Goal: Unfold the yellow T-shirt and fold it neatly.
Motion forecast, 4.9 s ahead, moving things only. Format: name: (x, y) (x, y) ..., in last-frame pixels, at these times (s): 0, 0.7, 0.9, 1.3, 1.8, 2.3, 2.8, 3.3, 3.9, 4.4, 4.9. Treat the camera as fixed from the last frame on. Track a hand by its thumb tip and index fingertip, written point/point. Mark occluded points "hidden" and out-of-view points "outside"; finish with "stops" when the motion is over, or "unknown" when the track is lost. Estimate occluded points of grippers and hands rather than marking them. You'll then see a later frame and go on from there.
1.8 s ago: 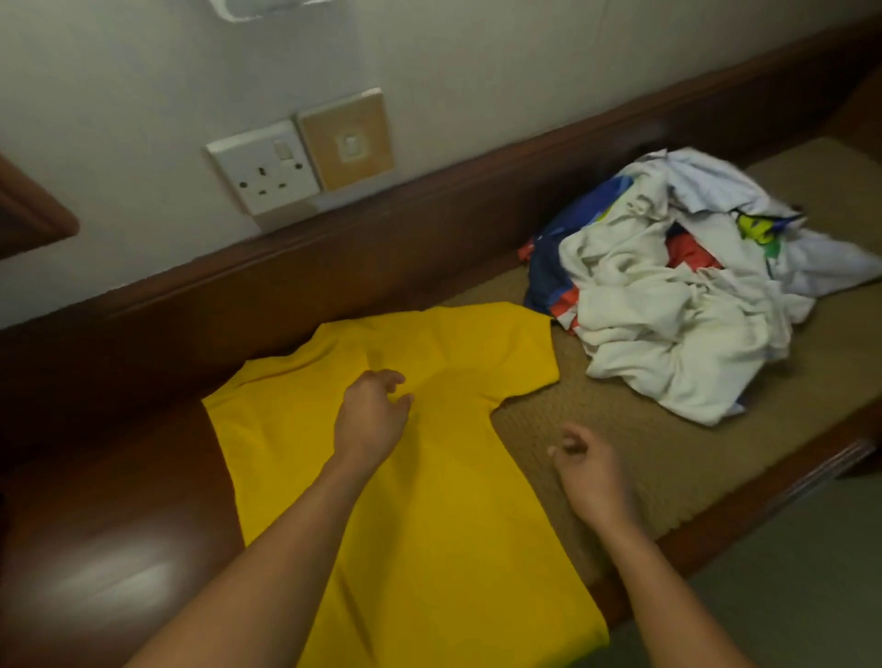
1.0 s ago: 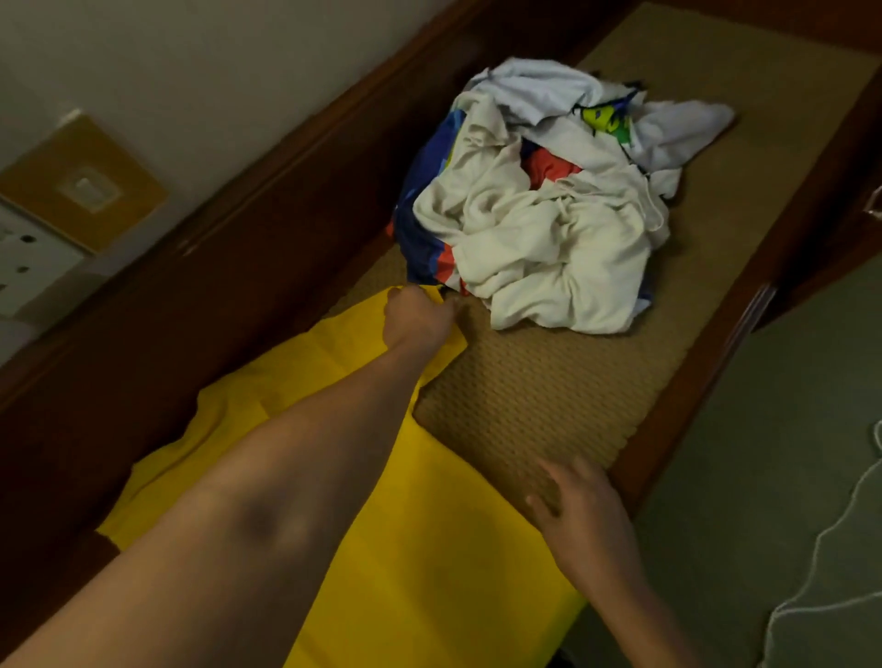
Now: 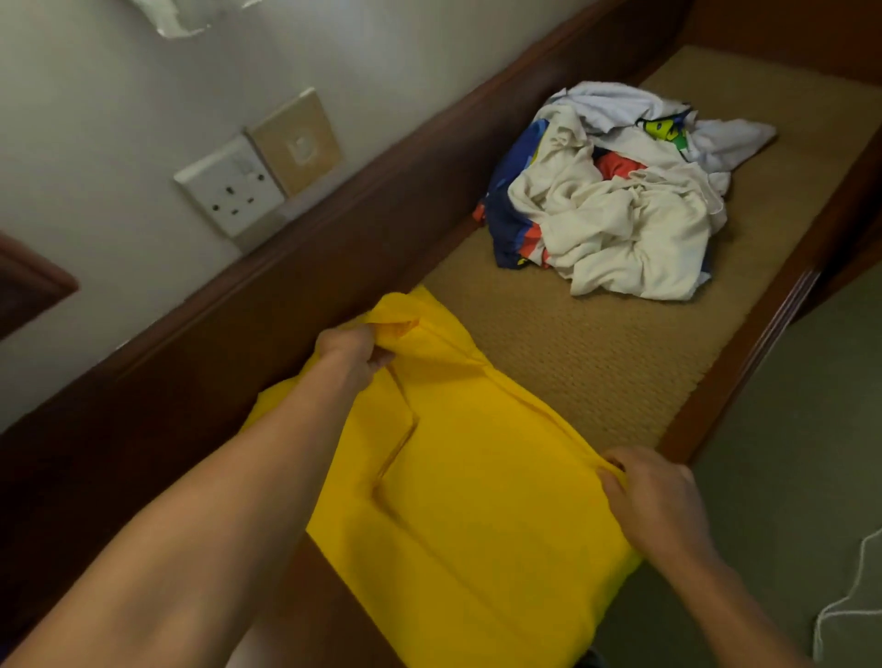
yellow T-shirt: (462, 489) (462, 483) (460, 486) (462, 484) (460, 487) (464, 490) (448, 510) (420, 530) (415, 527) (405, 524) (411, 503)
left hand: (376, 333)/(365, 334) (390, 337)/(370, 361) (355, 359)/(345, 376) (391, 330)/(376, 358) (370, 335)/(353, 365) (383, 362)/(368, 366) (341, 362)/(341, 365) (309, 432)/(292, 426) (308, 473)/(297, 460) (292, 470)/(265, 454) (289, 457)/(256, 458)
right hand: (599, 471)/(594, 460) (617, 481)/(613, 465) (617, 480)/(615, 462) (619, 480)/(612, 462) (631, 488)/(633, 471) (625, 506)/(627, 486) (609, 509)/(608, 503) (551, 594)/(544, 568) (517, 621)/(520, 581) (487, 500)/(482, 467) (408, 397)/(396, 379)

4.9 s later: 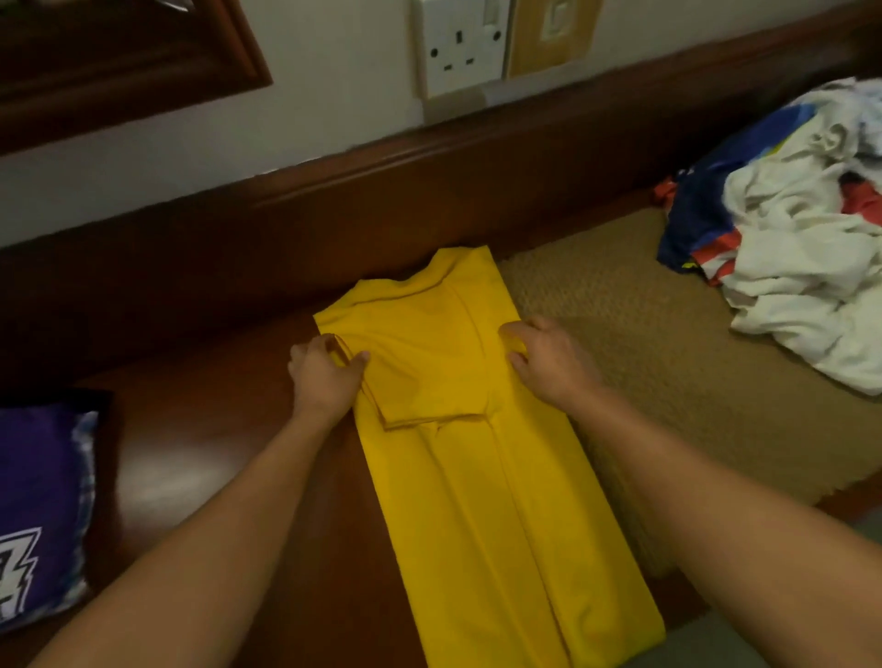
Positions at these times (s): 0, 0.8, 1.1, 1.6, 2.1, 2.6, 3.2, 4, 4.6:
yellow T-shirt: (471, 461) (463, 428) (466, 431) (475, 443) (491, 506) (500, 559) (503, 550) (508, 559) outside
left hand: (366, 357)/(332, 342) (336, 314)/(324, 315) (339, 318)/(324, 318) (437, 448)/(426, 423) outside/(502, 649) outside/(496, 655) outside outside outside
right hand: (512, 357)/(503, 331) (489, 253)/(496, 252) (491, 249)/(491, 246) (529, 400)/(520, 388) outside/(590, 652) outside outside outside outside

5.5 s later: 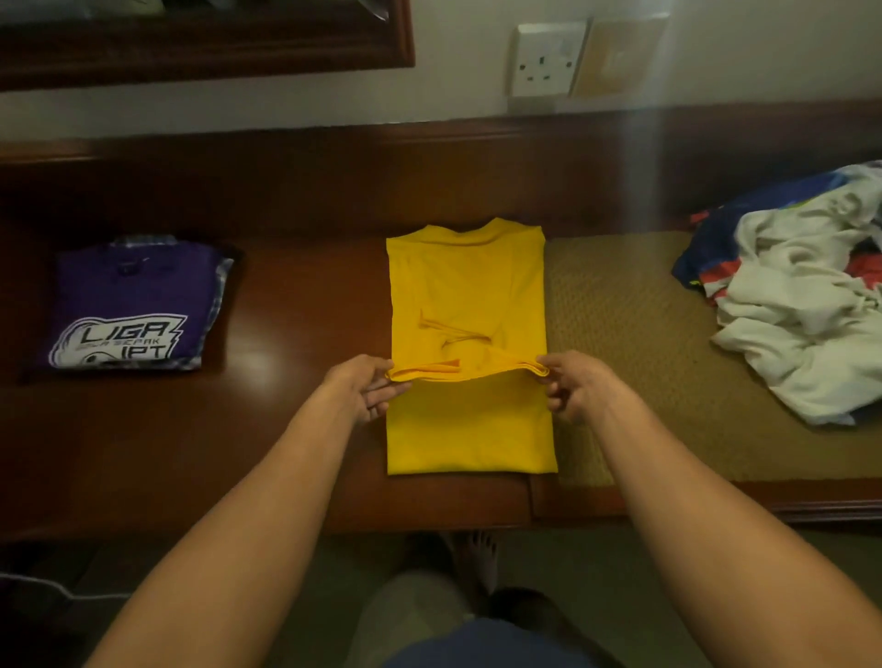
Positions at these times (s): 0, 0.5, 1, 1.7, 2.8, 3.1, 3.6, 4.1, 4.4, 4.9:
yellow T-shirt: (469, 351) (468, 346) (469, 345) (470, 352) (439, 465) (434, 443) (446, 376) (452, 368) (454, 366) (412, 350)
left hand: (389, 368)/(396, 367) (419, 361)/(410, 340) (404, 369)/(399, 341) (390, 483)/(398, 460) (336, 550)/(347, 530) (328, 483)/(339, 467) (353, 333)/(359, 323) (379, 317)/(382, 311) (391, 340)/(403, 335) (333, 376)/(365, 354)
right hand: (536, 368)/(539, 369) (510, 353)/(518, 328) (521, 360)/(529, 330) (540, 484)/(532, 444) (546, 538)/(539, 526) (543, 481)/(536, 468) (522, 331)/(523, 322) (503, 317)/(504, 311) (514, 335)/(512, 322) (465, 349)/(457, 323)

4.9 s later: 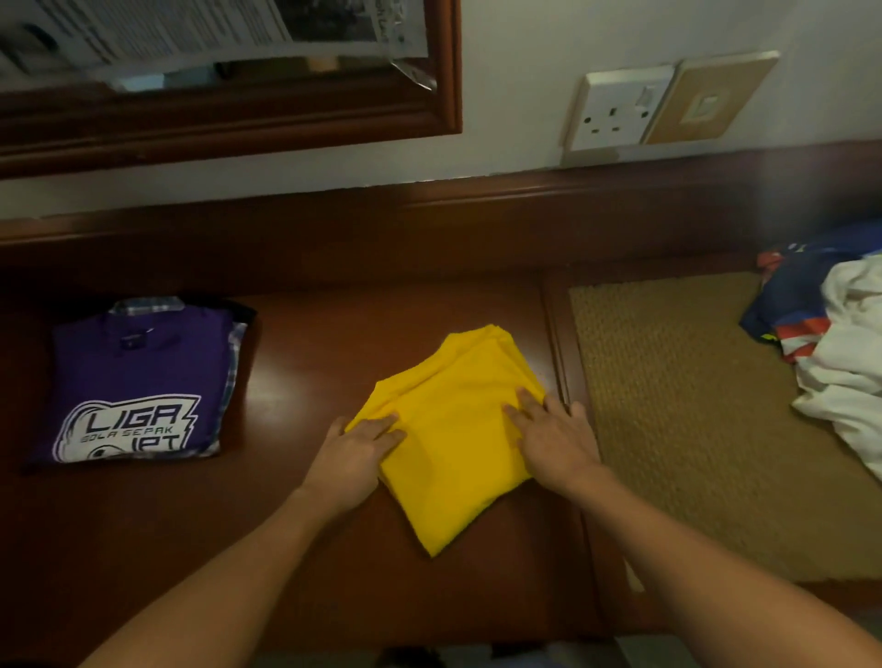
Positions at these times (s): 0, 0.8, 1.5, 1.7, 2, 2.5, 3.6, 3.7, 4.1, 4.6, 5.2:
yellow T-shirt: (455, 430) (440, 461) (420, 459) (418, 463) (417, 463) (419, 460) (358, 613) (364, 604) (392, 504) (404, 483) (403, 482)
left hand: (369, 465)/(402, 433) (343, 444)/(378, 414) (335, 505)/(330, 507) (317, 507)/(312, 517) (301, 511)/(305, 510) (325, 534)/(339, 502) (242, 550)/(255, 547) (251, 530)/(264, 526) (304, 433)/(312, 431) (335, 430)/(330, 412) (351, 437)/(336, 446)
right hand: (516, 430)/(503, 396) (516, 543)/(493, 511) (501, 528)/(488, 506) (508, 526)/(492, 505) (515, 534)/(502, 508) (513, 542)/(503, 504) (496, 579)/(493, 609) (491, 557)/(490, 597) (491, 444)/(492, 459) (487, 436)/(499, 416) (462, 440)/(477, 444)

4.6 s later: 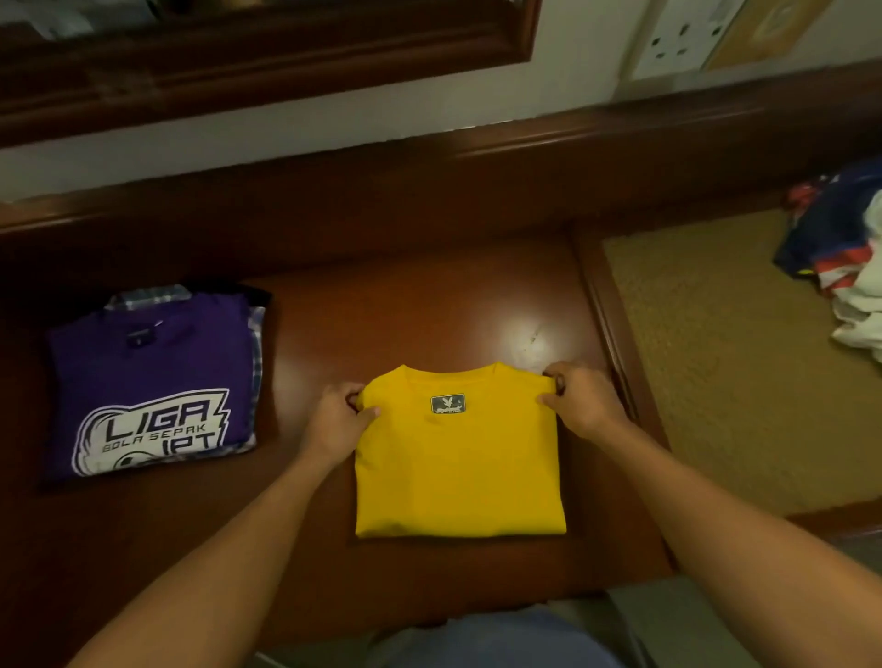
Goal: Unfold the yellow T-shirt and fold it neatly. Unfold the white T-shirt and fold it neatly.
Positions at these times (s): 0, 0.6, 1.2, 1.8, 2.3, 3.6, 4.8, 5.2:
yellow T-shirt: (459, 455) (457, 455) (456, 485) (383, 459) (279, 440) (150, 372) (165, 368) (165, 368)
left hand: (379, 409)/(369, 392) (396, 415)/(383, 425) (381, 477)/(380, 463) (285, 472)/(276, 443) (160, 455)/(156, 431) (97, 386)/(68, 347) (91, 463)/(87, 413) (310, 571)/(298, 485)
right hand: (538, 399)/(546, 377) (512, 405)/(529, 408) (514, 451)/(514, 440) (451, 428)/(457, 405) (343, 401)/(343, 379) (182, 357)/(213, 304) (146, 457)/(206, 388) outside/(523, 561)

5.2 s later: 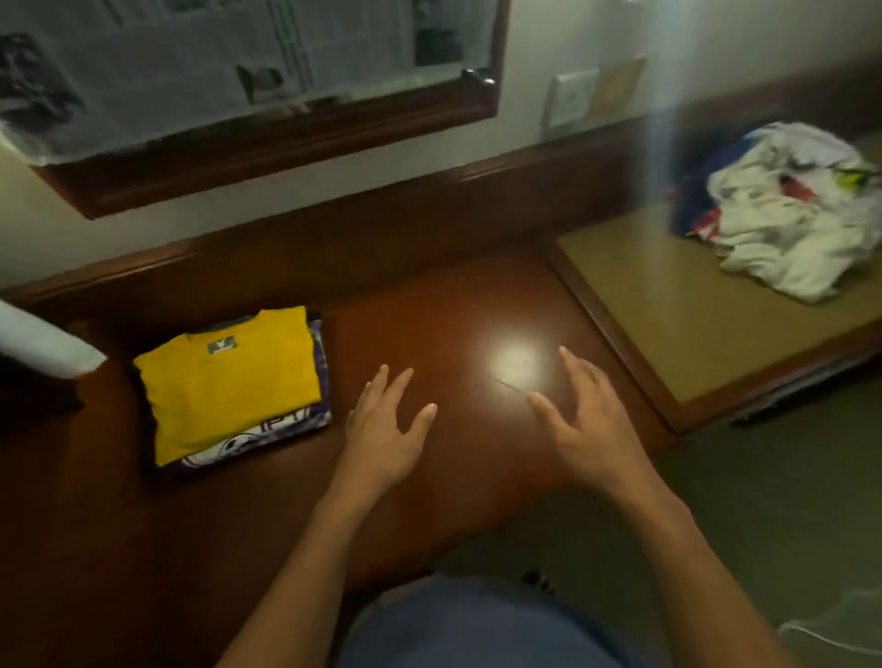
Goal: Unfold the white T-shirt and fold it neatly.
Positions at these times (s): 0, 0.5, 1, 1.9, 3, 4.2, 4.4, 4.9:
white T-shirt with blue print: (792, 234) (792, 234) (792, 234) (798, 232) (794, 270) (704, 278) (685, 293) (642, 327)
left hand: (432, 402)/(408, 362) (761, 413)/(745, 351) (854, 307)/(839, 262) (762, 254)/(774, 259) (699, 285)/(728, 269) (625, 218)/(630, 209) (589, 216)/(601, 200) (585, 254)/(577, 247)
right hand: (532, 392)/(563, 343) outside outside (830, 233)/(828, 219) (763, 271)/(744, 240) (703, 200)/(694, 188) (678, 222)/(663, 218) (615, 269)/(592, 256)

